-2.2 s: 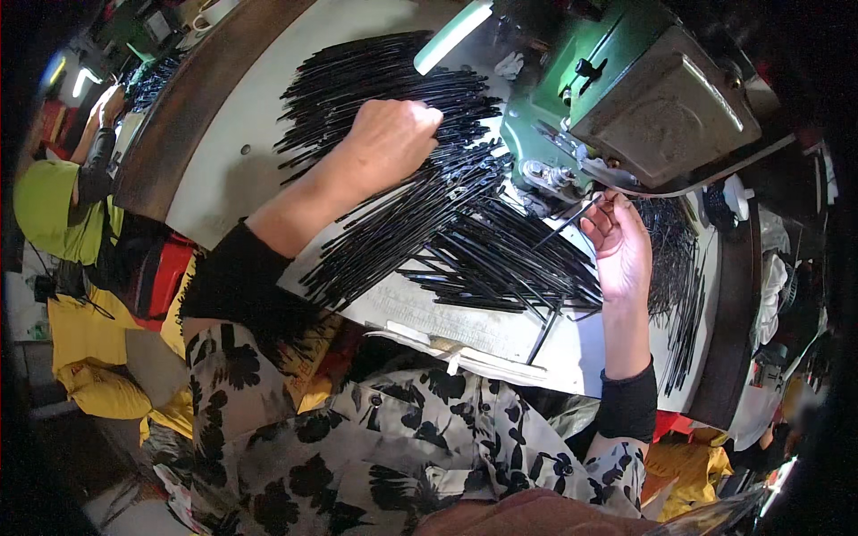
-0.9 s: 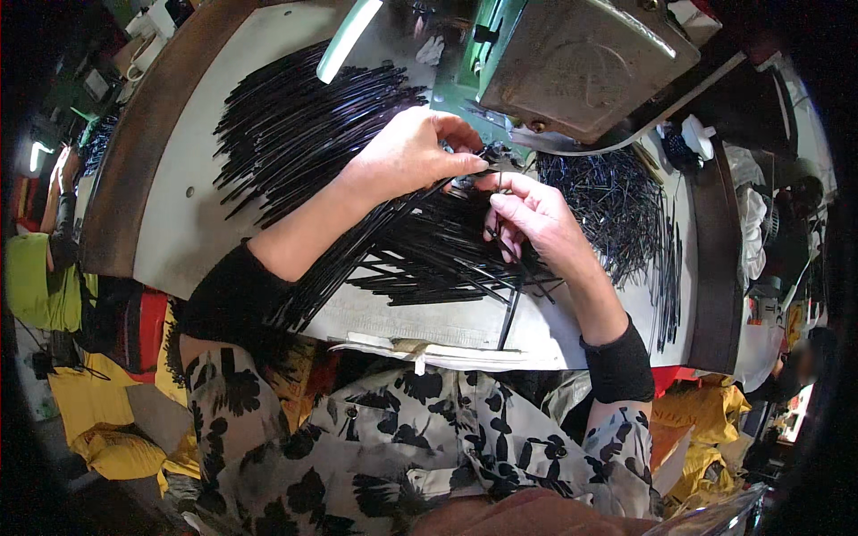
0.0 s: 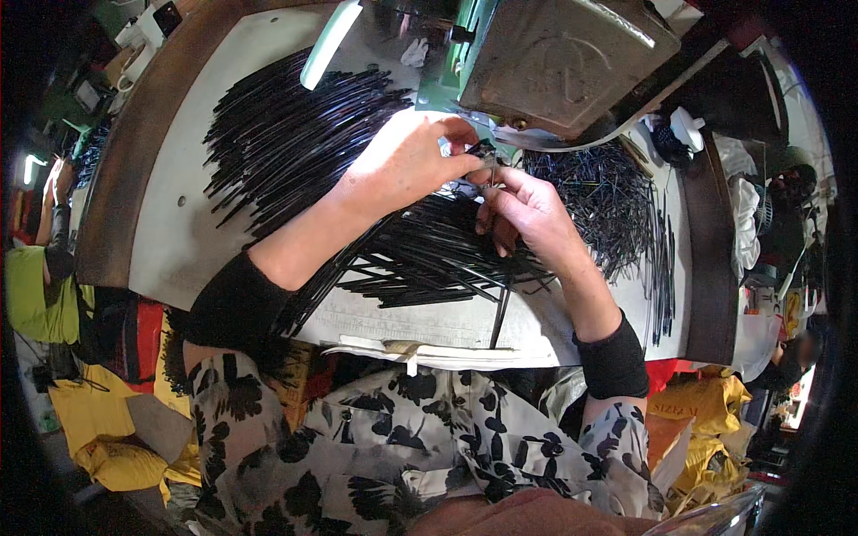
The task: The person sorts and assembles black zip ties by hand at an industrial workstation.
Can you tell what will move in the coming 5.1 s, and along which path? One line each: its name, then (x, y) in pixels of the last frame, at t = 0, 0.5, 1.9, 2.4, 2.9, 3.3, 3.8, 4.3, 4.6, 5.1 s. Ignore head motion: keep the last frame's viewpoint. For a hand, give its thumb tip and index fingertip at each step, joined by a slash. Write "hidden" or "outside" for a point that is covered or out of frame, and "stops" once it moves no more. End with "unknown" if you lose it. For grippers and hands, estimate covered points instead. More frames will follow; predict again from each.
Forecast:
short black rib with wire: (491, 214) (490, 214) (516, 159) (518, 152) (519, 159) (508, 186) (501, 233) (491, 234) (494, 231) (497, 224)
long black rib: (391, 208) (394, 209) (476, 150) (478, 143) (496, 155) (499, 181) (501, 227) (492, 245) (496, 241) (496, 238)
thin black rod: hidden hidden hidden hidden hidden hidden (388, 204) (402, 214) (405, 211) (408, 209)
left hand: (478, 164)/(469, 139) (477, 165)/(467, 146) (470, 157)/(451, 171) (464, 136)/(454, 157) (473, 145)/(456, 162) (428, 186)/(412, 168) (440, 168)/(438, 160) (474, 158)/(475, 151) (469, 149)/(472, 143) (483, 146)/(483, 139)
right hand: (495, 194)/(473, 186) (493, 192)/(471, 186) (547, 156)/(532, 158) (550, 152)/(539, 156) (549, 153)/(542, 145) (510, 199)/(507, 181) (494, 220)/(483, 197) (482, 222)/(467, 198) (485, 215)/(471, 192) (489, 204)/(473, 181)

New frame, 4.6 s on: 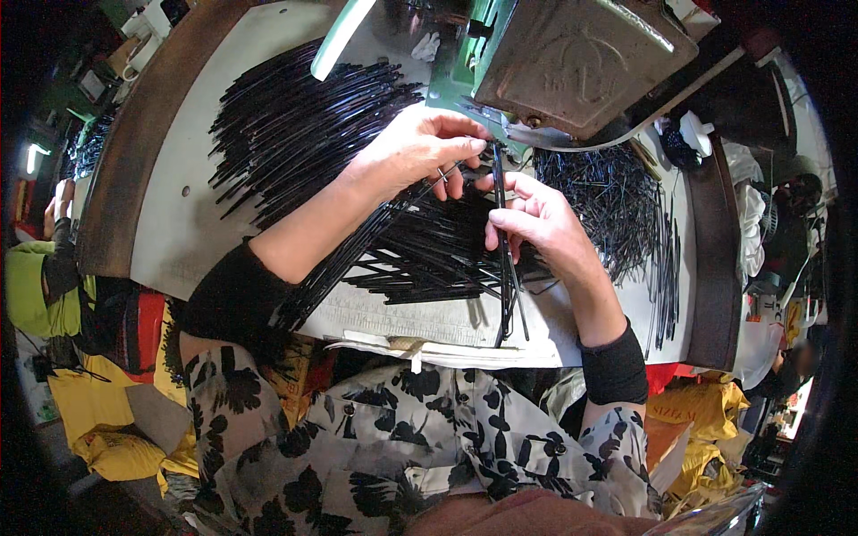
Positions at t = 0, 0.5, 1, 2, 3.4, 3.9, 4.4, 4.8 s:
short black rib with wire: (503, 228) (506, 221) (508, 220) (495, 228) (585, 224) hidden hidden hidden
long black rib: (504, 239) (504, 236) (505, 238) (526, 239) (590, 234) hidden hidden hidden
thin black rod: (413, 205) (416, 204) (418, 222) (437, 231) (587, 229) hidden hidden hidden
short black rib: hidden hidden hidden hidden (505, 185) (522, 176) (516, 173) (509, 179)
left hand: (479, 145)/(483, 139) (494, 142)/(494, 135) (496, 142)/(482, 158) (497, 143)/(484, 167) (494, 176)/(484, 171) (504, 204)/(501, 203) (499, 204)/(504, 187) (494, 212)/(487, 204)
right hand: (495, 212)/(481, 189) (499, 201)/(482, 177) (504, 187)/(497, 187) (504, 171)/(497, 169) (584, 199)/(566, 202) (622, 235)/(628, 218) (579, 217)/(582, 213) (575, 211)/(576, 202)

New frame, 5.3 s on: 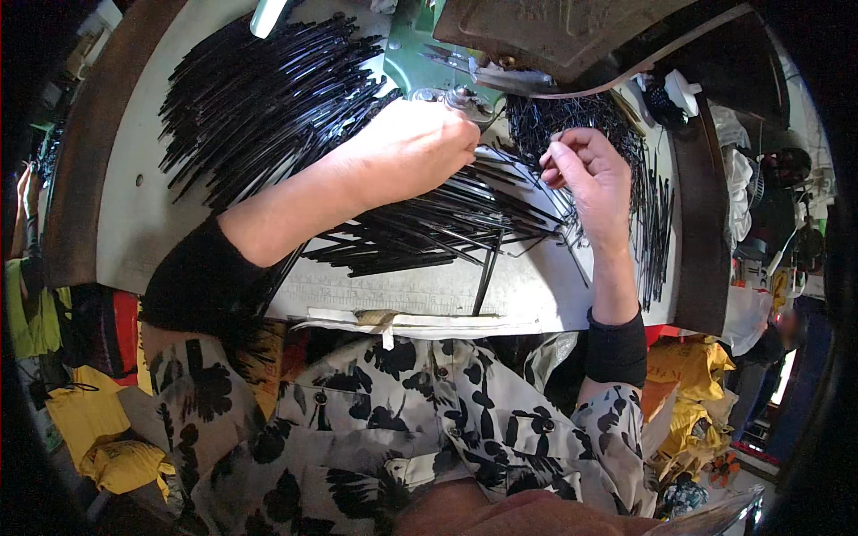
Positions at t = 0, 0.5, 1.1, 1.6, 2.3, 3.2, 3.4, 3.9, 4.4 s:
short black rib: (483, 130) (445, 120) (444, 116) (443, 108) (439, 99) (510, 155) (509, 156) (515, 161) (514, 164)
thin black wire: (548, 154) (484, 143) (479, 136) (478, 122) (477, 118) hidden hidden hidden hidden
left hand: (468, 155)/(458, 148) (448, 118)/(445, 129) (443, 116)/(442, 127) (443, 103)/(437, 121) (441, 98)/(436, 114) (327, 103)/(320, 96) (333, 114)/(324, 107) (323, 113)/(318, 109) (324, 113)/(315, 111)
right hand: (562, 144)/(557, 142) (494, 145)/(482, 143) (489, 138)/(473, 140) (489, 124)/(472, 125) (488, 120)/(472, 121) (541, 105)/(525, 107) (537, 107)/(521, 110) (538, 109)/(522, 111) (528, 108)/(514, 109)

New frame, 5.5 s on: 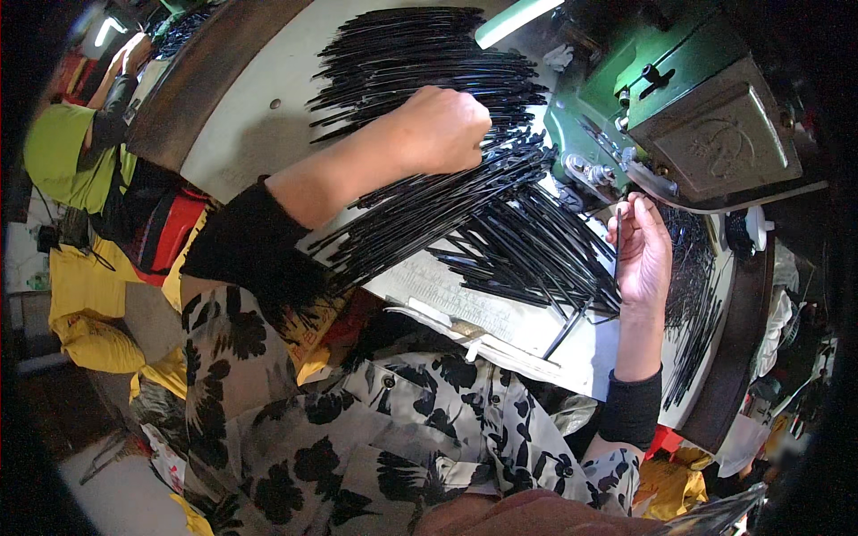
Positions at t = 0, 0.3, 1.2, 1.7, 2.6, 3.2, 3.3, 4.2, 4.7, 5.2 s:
short black rib: (618, 244) (618, 245) (583, 235) (585, 235) (592, 216) (620, 188) (621, 187) (630, 192) (612, 216) (578, 259)
long black rib: hidden hidden (499, 201) (504, 199) (546, 205) (596, 165) (599, 162) (612, 174) (604, 205) (578, 252)
left hand: (469, 146)/(462, 141) (475, 143)/(472, 138) (575, 181)/(569, 178) (583, 180)/(575, 174) (577, 210)/(564, 203) (591, 165)/(575, 174) (593, 161)/(578, 170) (599, 163)/(581, 169) (542, 182)/(524, 157) (564, 173)/(556, 172)
right hand: (644, 203)/(631, 197) (645, 204)/(632, 198) (593, 214)/(580, 202) (598, 210)/(584, 199) (597, 218)/(588, 206) (646, 202)/(634, 191) (647, 202)/(636, 192) (652, 202)/(650, 192) (611, 225)/(612, 207) (581, 246)/(575, 223)

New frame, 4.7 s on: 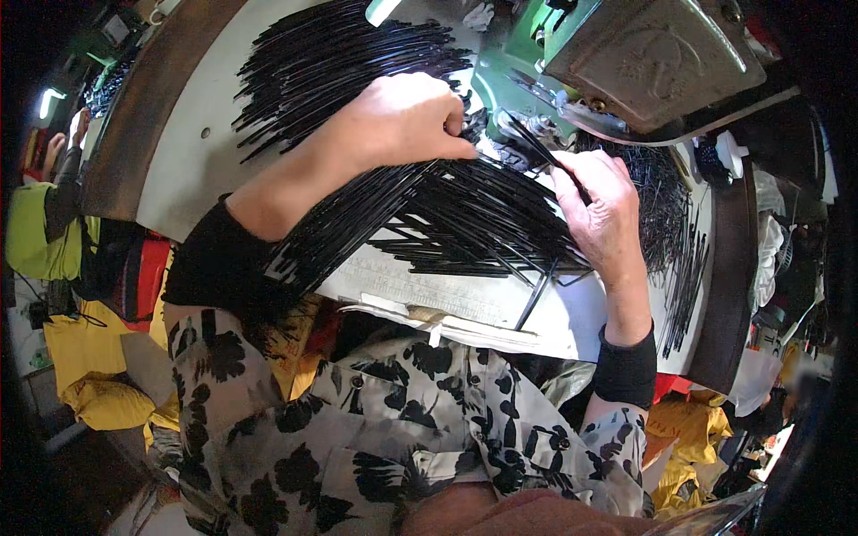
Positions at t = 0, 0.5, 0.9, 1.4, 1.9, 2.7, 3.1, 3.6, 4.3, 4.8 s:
short black rib: (560, 167) (533, 220) (533, 217) (540, 207) (531, 211) (525, 215) (527, 207) (534, 215) (726, 243) hidden
long black rib: (550, 158) (532, 213) (533, 224) (537, 218) (527, 221) (552, 224) (557, 218) (555, 226) (726, 247) hidden
thin black rod: hidden (421, 180) (430, 204) (445, 203) (449, 193) (471, 213) (478, 205) (483, 221) (726, 245) hidden
left hand: (477, 148)/(455, 126) (498, 133)/(491, 134) (520, 129)/(520, 121) (542, 123)/(541, 115) (543, 125)/(525, 132) (549, 132)/(534, 147) (542, 125)/(530, 147) (552, 132)/(531, 153) (533, 180)/(527, 175) (532, 190)/(529, 180)
right hand: (561, 178)/(558, 159) (533, 206)/(524, 184) (531, 205)/(521, 183) (542, 195)/(532, 172) (538, 187)/(529, 176) (543, 168)/(536, 159) (544, 162)/(537, 153) (552, 155)/(537, 156) (724, 248)/(734, 237) (610, 223)/(615, 222)

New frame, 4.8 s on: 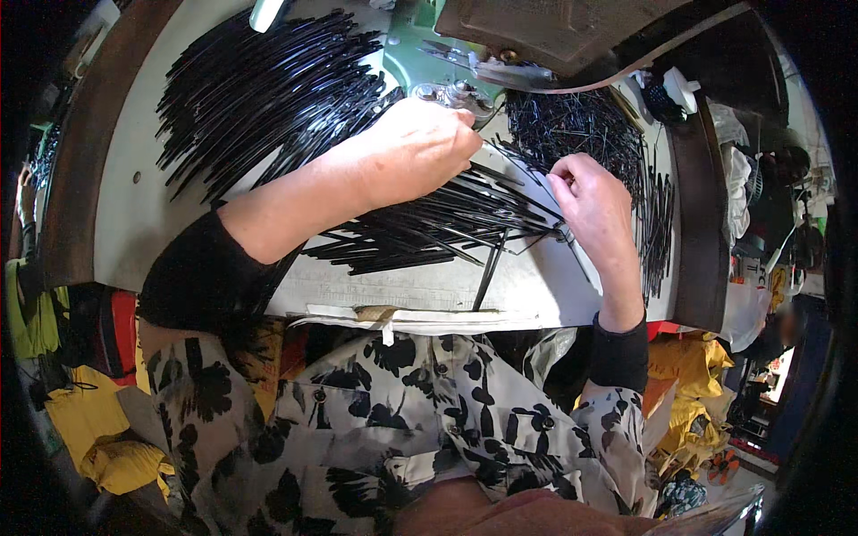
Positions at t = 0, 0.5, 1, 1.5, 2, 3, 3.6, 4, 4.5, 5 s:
short black rib: (480, 126) (469, 135) (432, 130) (432, 117) (432, 104) (483, 136) (497, 162) (464, 169) (466, 168) (462, 183)
thin black wire: (547, 177) (530, 157) (502, 153) (487, 135) (490, 128) hidden hidden hidden hidden hidden
long black rib: hidden hidden hidden hidden hidden hidden (316, 124) (345, 158) (345, 167) (354, 171)
left hand: (462, 162)/(457, 152) (457, 138)/(454, 138) (435, 129)/(424, 147) unknown
right hand: (556, 180)/(562, 178) (545, 155)/(544, 151) (514, 167)/(501, 156) (501, 148)/(481, 136) (498, 136)/(478, 124) (542, 114)/(525, 107) (507, 117)/(483, 117) (464, 138)/(443, 131) (467, 134)/(447, 126) (454, 148)/(431, 145)

